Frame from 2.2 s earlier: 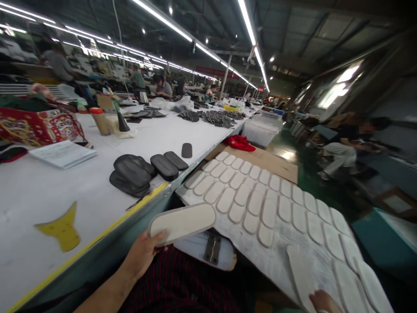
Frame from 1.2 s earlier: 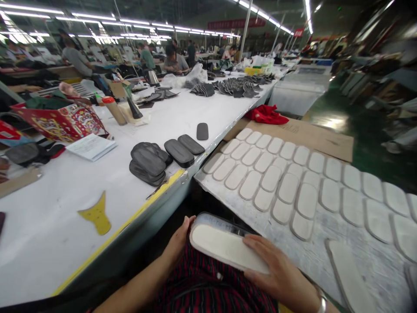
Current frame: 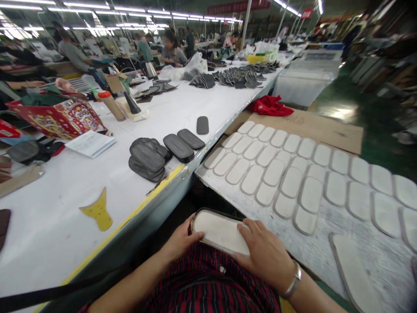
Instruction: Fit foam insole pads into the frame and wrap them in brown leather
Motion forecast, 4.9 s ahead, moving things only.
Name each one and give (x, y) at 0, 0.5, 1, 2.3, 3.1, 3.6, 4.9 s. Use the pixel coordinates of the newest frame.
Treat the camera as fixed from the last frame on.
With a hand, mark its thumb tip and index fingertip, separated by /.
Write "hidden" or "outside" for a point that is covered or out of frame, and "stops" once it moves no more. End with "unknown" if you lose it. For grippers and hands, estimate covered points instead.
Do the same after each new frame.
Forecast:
white foam insole pad: (222, 232) (222, 232) (227, 231) (226, 229) (226, 233) (224, 231) (234, 239)
left hand: (204, 232)/(201, 211) (203, 253)/(213, 252) (239, 280)/(248, 245) (245, 275)/(257, 251) (246, 291)/(258, 257) (246, 297)/(254, 252) (236, 230)/(243, 212)
right hand: (237, 251)/(238, 229) (237, 254)/(238, 228) (263, 243)/(261, 214) (268, 248)/(271, 257) (272, 253)/(269, 258) (261, 246)/(267, 251) (260, 236)/(257, 224)

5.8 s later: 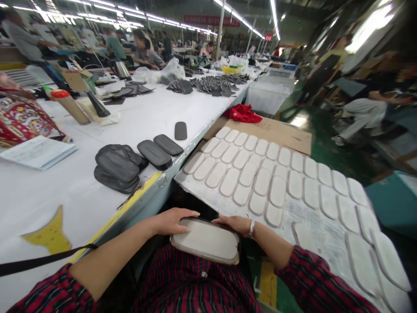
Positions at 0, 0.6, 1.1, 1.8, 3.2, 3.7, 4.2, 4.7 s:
white foam insole pad: (205, 240) (205, 248) (206, 243) (205, 238) (203, 236) (196, 233) (188, 230) (190, 243)
left hand: (187, 232)/(201, 215) (185, 239)/(197, 224) (181, 234)/(193, 221) (207, 274)/(207, 261) (181, 259)/(183, 252) (177, 248)/(177, 238) (177, 249)/(176, 220) (75, 267)/(50, 241)
right hand: (219, 214)/(211, 223) (203, 225)/(196, 221) (196, 218)/(192, 213) (223, 269)/(225, 272) (197, 258)/(200, 261) (197, 249)/(200, 220) (182, 252)/(191, 214) (181, 247)/(187, 218)

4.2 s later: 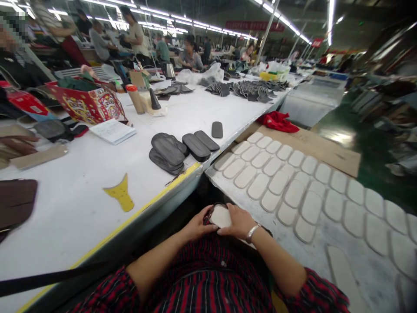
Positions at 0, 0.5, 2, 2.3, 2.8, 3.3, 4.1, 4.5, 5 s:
white foam insole pad: (223, 217) (228, 228) (233, 224) (230, 224) (237, 226) (233, 225) (230, 220) (240, 227) (239, 229)
yellow plastic scraper: (121, 194) (117, 193) (276, 246) (273, 248) (287, 264) (273, 257) (270, 249) (274, 228) (236, 213)
left hand: (218, 228)/(216, 205) (145, 217)/(132, 194) (261, 266)/(268, 222) (262, 263)/(267, 224) (259, 258)/(266, 218) (266, 274)/(274, 224) (263, 258)/(274, 218) (214, 195)/(212, 184) (205, 201)/(219, 203)
right hand: (220, 233)/(227, 204) (224, 227)/(228, 205) (278, 226)/(276, 238) (275, 227)/(272, 239) (291, 245)/(288, 256) (278, 242)/(275, 249) (275, 236)/(275, 245) (274, 215)/(276, 224) (224, 196)/(231, 203)

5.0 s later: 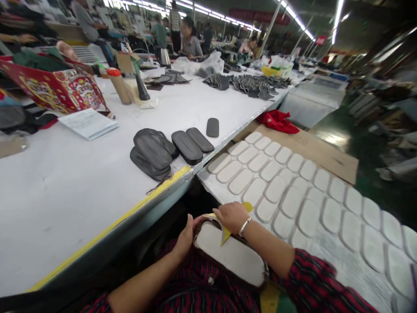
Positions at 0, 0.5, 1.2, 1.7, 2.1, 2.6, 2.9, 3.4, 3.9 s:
white foam insole pad: (229, 253) (230, 253) (230, 254) (228, 259) (229, 257) (232, 261) (237, 266) (232, 257) (234, 252)
yellow plastic scraper: (227, 228) (219, 226) (261, 259) (208, 284) (190, 266) (193, 270) (197, 267) outside (235, 283)
right hand: (214, 209)/(222, 216) (203, 215)/(210, 217) (255, 248)/(255, 254) (206, 276)/(205, 280) (188, 258)/(187, 262) (195, 261)/(192, 266) (200, 261)/(188, 265) outside (237, 283)/(234, 299)

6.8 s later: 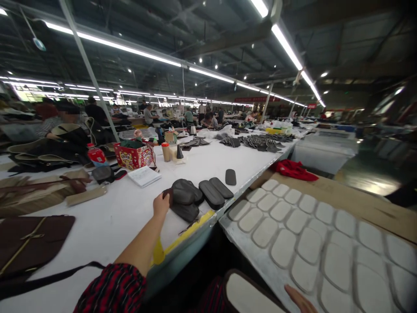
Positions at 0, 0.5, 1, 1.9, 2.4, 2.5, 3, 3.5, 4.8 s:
brown oval leather piece: (168, 195) outside outside (270, 309) (271, 310) (270, 311) (267, 307) stops
left hand: (168, 193)/(169, 193) (220, 285)/(225, 283) (234, 290)/(226, 300) (233, 272)/(226, 281) (233, 273)/(226, 282) (233, 274)/(227, 282) (233, 274)/(226, 283) (236, 275)/(226, 283) (237, 279)/(227, 284)

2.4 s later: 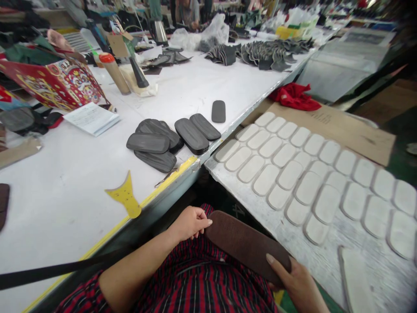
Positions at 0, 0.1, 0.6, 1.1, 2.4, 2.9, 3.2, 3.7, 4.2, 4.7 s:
brown oval leather piece: (248, 245) (247, 245) (244, 242) (245, 241) (244, 241) (249, 243) (247, 240) (247, 239) (245, 237) (245, 241)
left hand: (213, 221)/(206, 227) (213, 221)/(206, 227) (214, 220)/(206, 227) (217, 220)/(206, 227) (217, 224)/(207, 228) (253, 280)/(272, 280) (264, 285)/(278, 284) (270, 272)/(270, 270) (267, 269)/(269, 266) (250, 266)/(256, 243)
right hand: (267, 255)/(264, 257) (268, 254)/(263, 255) (269, 252)/(266, 258) (279, 259)/(285, 275) (284, 263)/(284, 272) (282, 261)/(288, 273) (290, 270)/(287, 270) (275, 267)/(276, 246) (273, 252)/(274, 252) (279, 252)/(275, 246)

